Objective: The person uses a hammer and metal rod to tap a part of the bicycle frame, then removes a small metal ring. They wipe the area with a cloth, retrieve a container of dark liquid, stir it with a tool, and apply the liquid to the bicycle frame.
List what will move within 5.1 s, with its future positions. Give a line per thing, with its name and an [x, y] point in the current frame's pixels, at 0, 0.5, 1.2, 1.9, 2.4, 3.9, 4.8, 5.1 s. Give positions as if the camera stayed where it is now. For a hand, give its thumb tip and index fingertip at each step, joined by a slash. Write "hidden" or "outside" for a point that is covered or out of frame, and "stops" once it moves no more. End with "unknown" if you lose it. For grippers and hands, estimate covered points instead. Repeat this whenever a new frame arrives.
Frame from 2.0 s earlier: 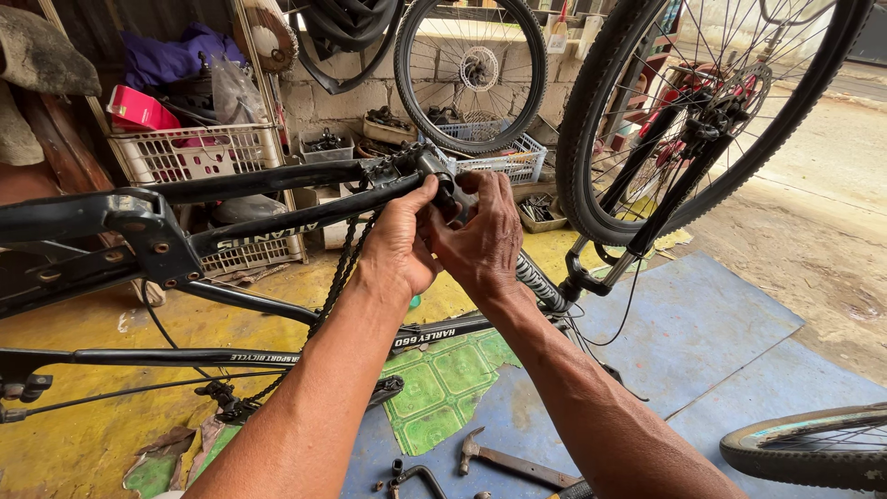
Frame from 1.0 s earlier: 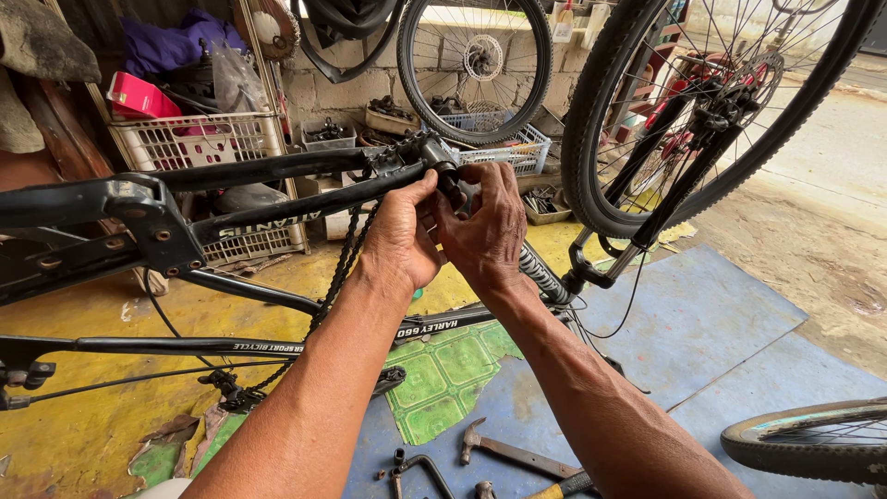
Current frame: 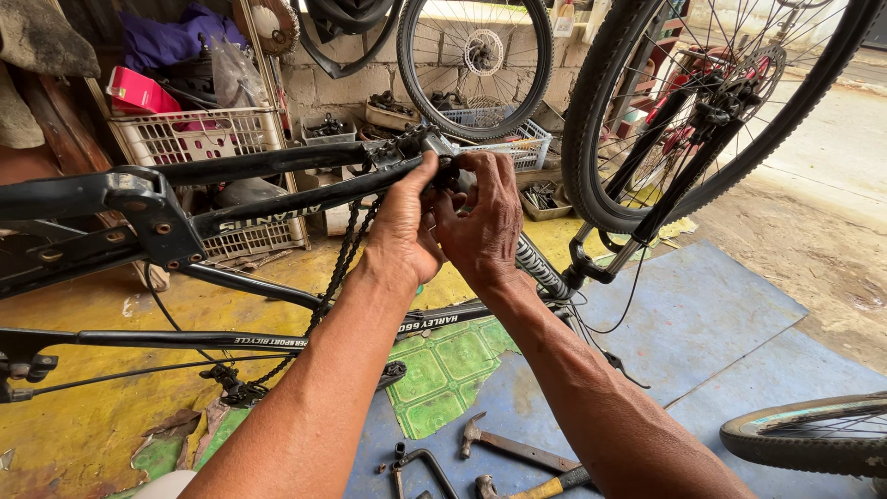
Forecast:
black metal bottom bracket cup: [446, 176] [451, 185] [441, 203] [437, 205] [429, 199] [428, 196] [430, 217] [443, 244]
left hand: [432, 160]/[443, 174] [436, 171]/[446, 179] [440, 181]/[447, 195] [450, 188]/[444, 214] [448, 193]/[432, 207] [441, 200]/[443, 193] [442, 216]/[445, 217] [443, 236]/[444, 243]
right hand: [441, 191]/[461, 163] [441, 196]/[466, 174] [479, 217]/[472, 201] [469, 193]/[451, 195] [462, 166]/[438, 190] [469, 187]/[454, 204] [474, 213]/[462, 220] [469, 236]/[461, 236]

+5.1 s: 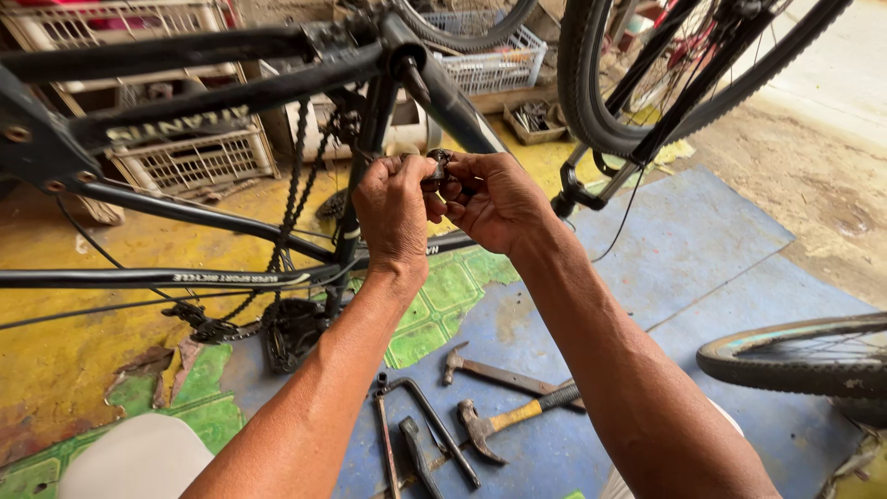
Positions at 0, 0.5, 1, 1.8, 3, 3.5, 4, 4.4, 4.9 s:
black metal bottom bracket cup: [424, 169] [413, 238] [398, 293] [390, 355] [382, 376] [345, 399] hidden hidden hidden
small metal bearing ring: [439, 161] [452, 234] [446, 295] [431, 355] [397, 369] [404, 360] [412, 358] stops
left hand: [424, 159]/[426, 168] [435, 242]/[423, 242] [420, 295]/[405, 293] [400, 360]/[386, 352] [390, 387]/[387, 385] [349, 408]/[339, 403] [343, 432]/[329, 417] [370, 356]/[347, 341] [391, 315]/[371, 301]
right hand: [454, 161]/[445, 162] [460, 234]/[451, 236] [456, 293]/[445, 297] [434, 349]/[431, 357] [399, 367]/[398, 365] [403, 359]/[405, 362] [404, 344]/[406, 347] [401, 328]/[402, 330] [414, 299]/[413, 302]

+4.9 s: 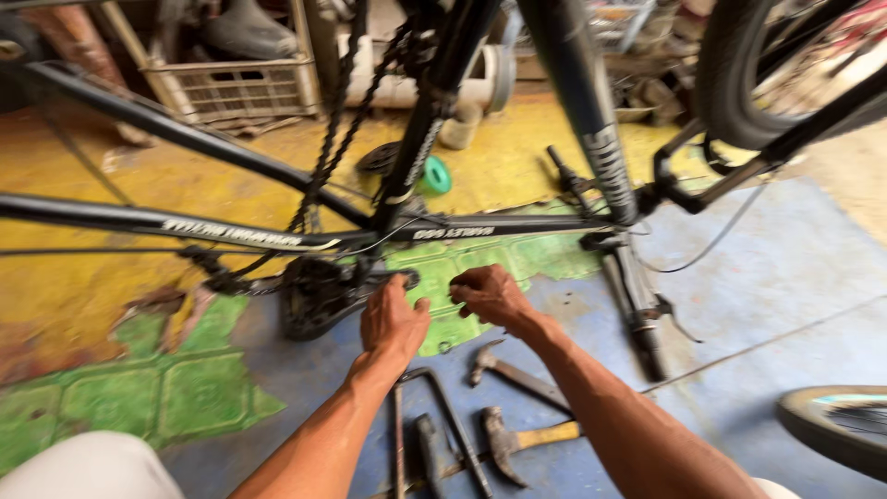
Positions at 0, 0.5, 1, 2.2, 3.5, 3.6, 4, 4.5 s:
left hand: [427, 301]/[406, 282] [467, 295]/[447, 272] [466, 297]/[448, 277] [658, 335]/[646, 311] outside outside unknown
right hand: [455, 287]/[453, 289] [485, 277]/[482, 277] [489, 294]/[488, 294] [744, 314]/[735, 306] outside outside unknown

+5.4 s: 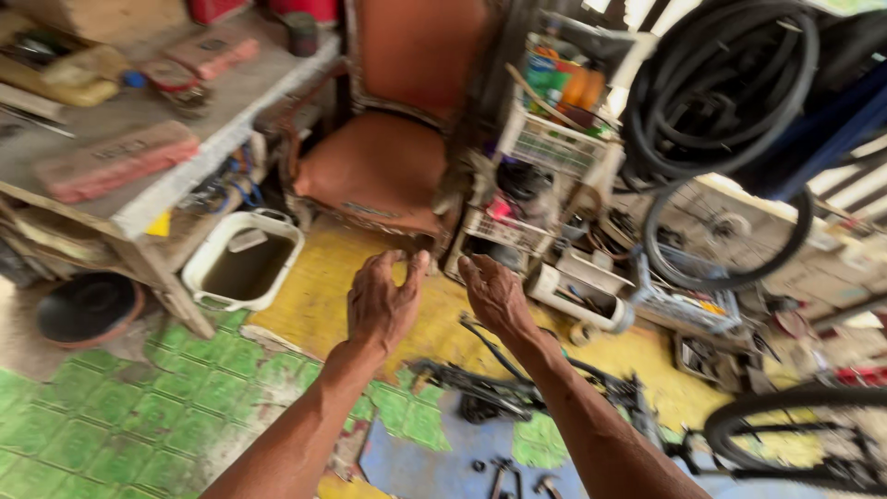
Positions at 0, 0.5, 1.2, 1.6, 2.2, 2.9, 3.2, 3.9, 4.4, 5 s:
dirty olive-brown cloth: [471, 183] [471, 183] [471, 183] [468, 168] [473, 186] [466, 156] [413, 180] [481, 221] [567, 339] [648, 475]
left hand: [423, 254]/[398, 254] [300, 206]/[285, 215] [303, 145]/[288, 158] [341, 120]/[326, 135] [346, 120]/[338, 134] [372, 102]/[366, 120] [357, 74]/[389, 80] [460, 146]/[469, 161] [595, 263]/[597, 285] [731, 466]/[744, 474]
right hand: [462, 258]/[467, 263] [383, 206]/[391, 215] [406, 164]/[415, 174] [450, 164]/[459, 175] [472, 165]/[480, 170] [459, 63]/[459, 69] [376, 53]/[378, 51] [434, 163]/[436, 175] [583, 316]/[598, 295] outside/[745, 476]

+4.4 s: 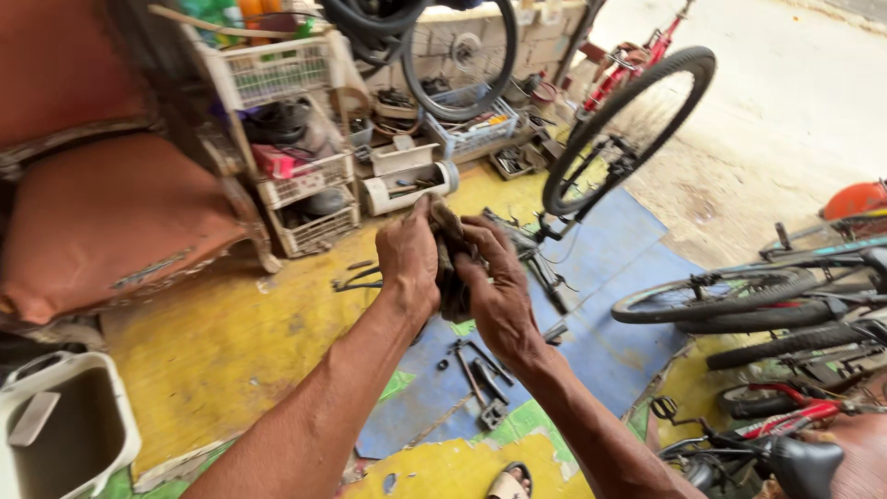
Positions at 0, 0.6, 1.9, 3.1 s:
dirty olive-brown cloth: [450, 256] [591, 284] [560, 298] [523, 327]
left hand: [427, 197]/[443, 213] [608, 253]/[617, 250] [568, 281]/[571, 281] [515, 317]/[518, 314]
right hand: [457, 258]/[454, 231] [631, 265]/[619, 252] [576, 286]/[571, 279] [529, 319]/[522, 307]

